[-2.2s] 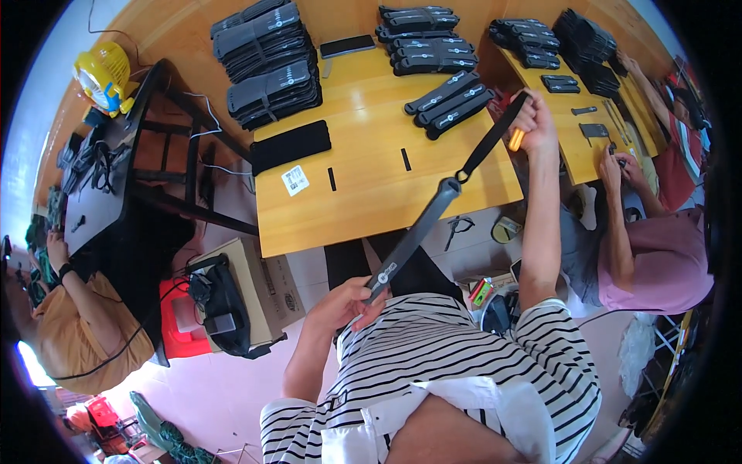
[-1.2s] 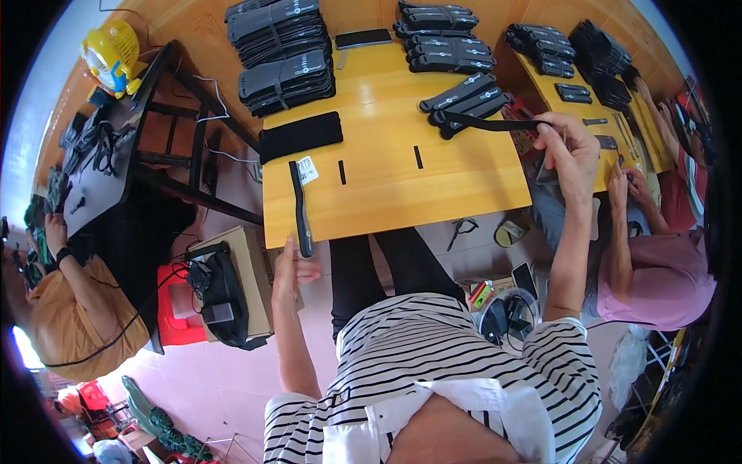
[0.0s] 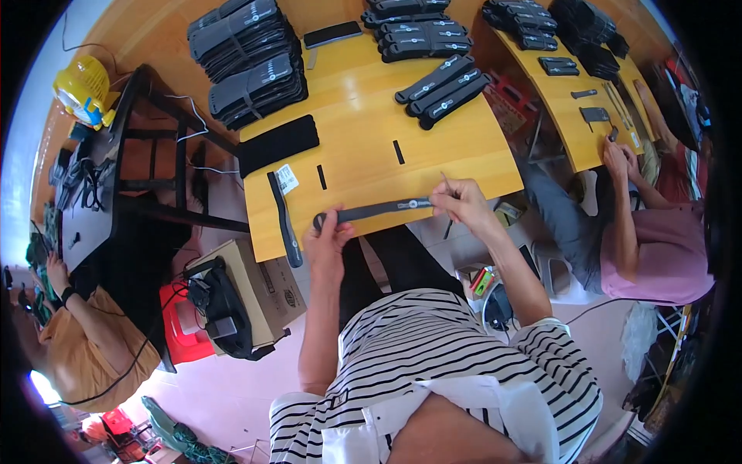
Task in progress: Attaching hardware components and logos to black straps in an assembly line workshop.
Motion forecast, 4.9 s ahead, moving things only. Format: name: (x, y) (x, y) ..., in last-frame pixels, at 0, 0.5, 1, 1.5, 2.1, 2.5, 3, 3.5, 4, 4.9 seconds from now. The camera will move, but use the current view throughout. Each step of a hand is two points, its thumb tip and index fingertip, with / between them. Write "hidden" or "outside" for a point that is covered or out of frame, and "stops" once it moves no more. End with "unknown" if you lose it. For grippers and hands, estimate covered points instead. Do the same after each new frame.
black hook-and-loop strap with logo: (374, 210) (356, 158) (357, 156) (356, 157) (354, 159) (354, 156) (356, 157) (348, 160) stops
orange-handled awl: (449, 189) (413, 136) (412, 134) (411, 134) (405, 136) (404, 134) (411, 138) (306, 306) hidden hidden
left hand: (334, 211)/(340, 206) (314, 165)/(315, 170) (314, 164)/(313, 169) (314, 164)/(313, 168) (315, 166)/(313, 171) (314, 163)/(310, 166) (307, 168)/(298, 165) (531, 200)/(533, 185) (524, 287)/(524, 277) (315, 239)/(310, 233)
right hand: (431, 198)/(430, 201) (395, 144)/(401, 150) (396, 142)/(403, 146) (397, 141)/(405, 144) (397, 142)/(404, 144) (397, 139)/(404, 140) (404, 141)/(408, 141) (319, 323)/(314, 323) (311, 313)/(311, 317) (360, 269)/(359, 260)

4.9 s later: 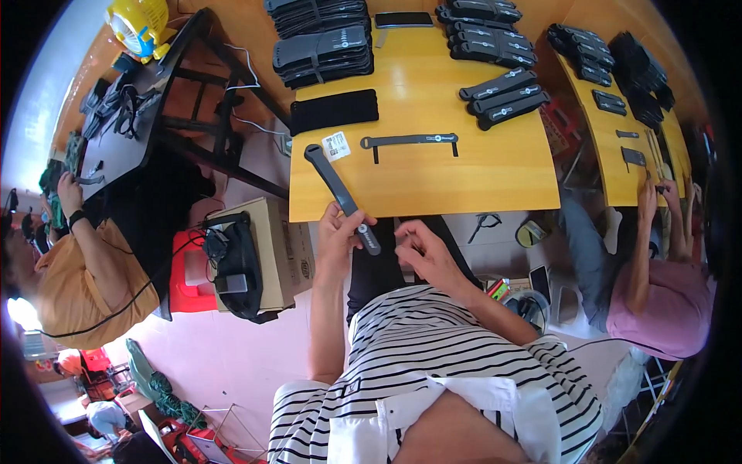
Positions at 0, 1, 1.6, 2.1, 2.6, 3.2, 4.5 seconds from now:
bunch of black straps: (340, 195) (386, 197) (380, 205) (380, 186) (346, 193) (339, 189) (328, 205)
orange-handled awl: hidden (445, 272) (441, 271) (446, 260) (453, 245) (423, 233) (419, 225)
left hand: (361, 210)/(355, 204) outside/(598, 434) outside/(466, 374) (357, 257)/(365, 242) (371, 202)/(386, 199) (379, 203)/(384, 196) (388, 211)/(384, 199)
right hand: (399, 250)/(398, 242) (429, 242)/(429, 227) (421, 250)/(420, 233) (430, 237)/(427, 219) (444, 216)/(427, 207) (426, 239)/(412, 212) (423, 234)/(410, 207)

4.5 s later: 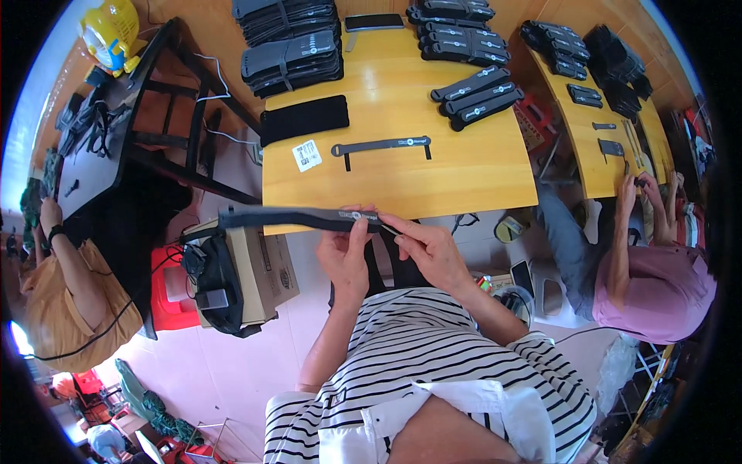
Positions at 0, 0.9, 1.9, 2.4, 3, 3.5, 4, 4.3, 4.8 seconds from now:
bunch of black straps: (301, 217) (305, 245) (322, 206) (326, 218) (331, 220) (325, 224) (374, 215) (381, 212) (386, 213)
orange-handled awl: (394, 232) hidden hidden (388, 252) hidden hidden (395, 253) (409, 255) (432, 258)
left hand: (362, 219)/(358, 207) (362, 223)/(355, 208) (345, 223)/(360, 226) (367, 248)/(373, 239) (373, 244)/(378, 234) (371, 247)/(376, 235) (389, 254)/(397, 251) (393, 255)/(402, 256) (392, 253)/(399, 262)
right hand: (399, 240)/(384, 214) (388, 229)/(377, 204) (395, 248)/(370, 229) (397, 254)/(374, 239) (403, 246)/(383, 229) (396, 241)/(378, 225) (403, 257)/(398, 248) (406, 257)/(402, 257) (407, 240)/(411, 246)

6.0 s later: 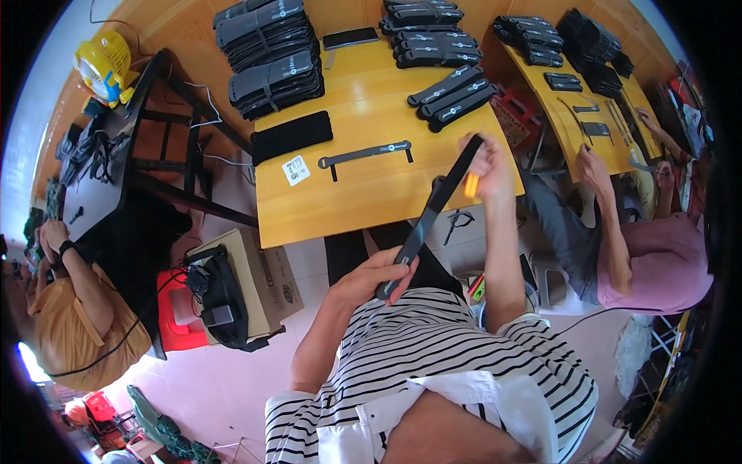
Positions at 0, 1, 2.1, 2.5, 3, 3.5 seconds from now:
bunch of black straps: (412, 246) (282, 224) (285, 196) stops
black hook-and-loop strap with logo: (457, 174) (506, 123) (382, 178) (369, 199) (376, 183) (367, 164)
orange-handled awl: (473, 182) (541, 150) (434, 221) (442, 207) (450, 173) (427, 147)
left hand: (407, 263)/(412, 266) (286, 238)/(296, 239) (373, 204)/(392, 210) (368, 195)/(383, 191) (332, 188)/(333, 184) (322, 168)/(324, 169)
right hand: (482, 133)/(486, 146) (559, 102)/(553, 104) (447, 207)/(439, 200) (427, 209)/(424, 205) (428, 180)/(431, 181) (414, 155)/(416, 158)

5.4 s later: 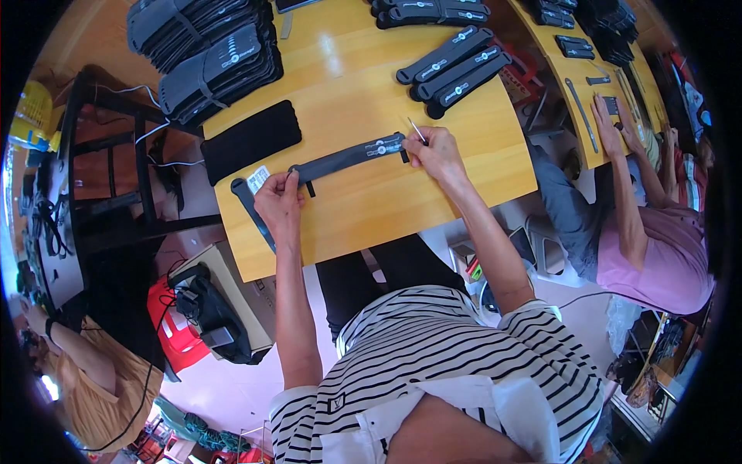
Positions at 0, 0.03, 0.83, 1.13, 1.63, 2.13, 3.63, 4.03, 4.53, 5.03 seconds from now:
orange-handled awl: (421, 136) (420, 136) (421, 136) (420, 136) (419, 137) (416, 135) (411, 133) (404, 139) (387, 146) (396, 154)
left hand: (294, 172)/(294, 177) (294, 172)/(294, 177) (294, 172)/(294, 176) (294, 171)/(294, 176) (294, 171)/(292, 177) (294, 170)/(291, 176) (293, 169)/(284, 174) (313, 173)/(304, 164) (384, 184)/(365, 146) unknown
right hand: (405, 141)/(412, 151) (405, 141)/(411, 151) (407, 141)/(412, 150) (406, 142)/(408, 149) (404, 141)/(407, 148) (404, 139)/(409, 145) (404, 137)/(412, 137) (412, 145)/(411, 141) (398, 159)/(390, 139) (407, 158)/(402, 141)

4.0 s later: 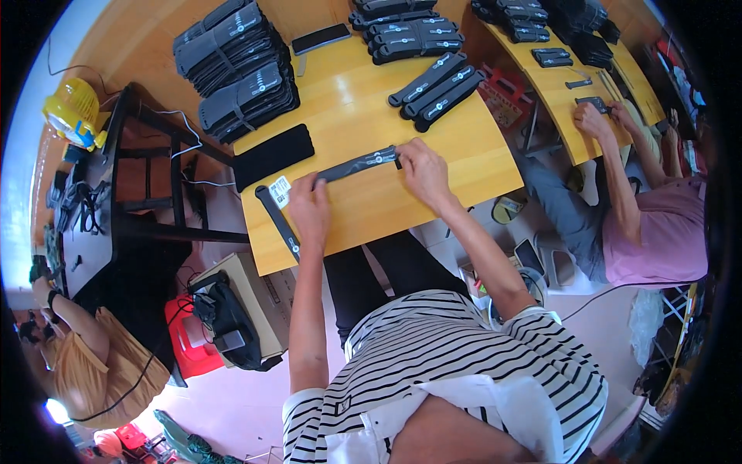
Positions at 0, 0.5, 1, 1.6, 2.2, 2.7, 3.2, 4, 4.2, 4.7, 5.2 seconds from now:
bunch of black straps: (279, 224) (279, 224) (279, 224) (279, 224) (279, 224) (279, 224) (279, 224) (271, 255) (294, 253) (299, 244) (289, 245)
orange-handled awl: (398, 152) (385, 160) (393, 166) (421, 161) (430, 161) (426, 162) (424, 159) (426, 162) (393, 212) (390, 255) (374, 259)
left hand: (323, 182)/(317, 175) (384, 193)/(366, 160) unknown
right hand: (405, 157)/(404, 154) (395, 170)/(387, 155) (403, 169)/(398, 155) (427, 167)/(429, 164) (433, 167)/(434, 163) (430, 171)/(431, 166) (438, 167)/(437, 163) (430, 170)/(429, 162) (388, 220)/(387, 203) (371, 241)/(359, 240) (380, 264)/(359, 241)

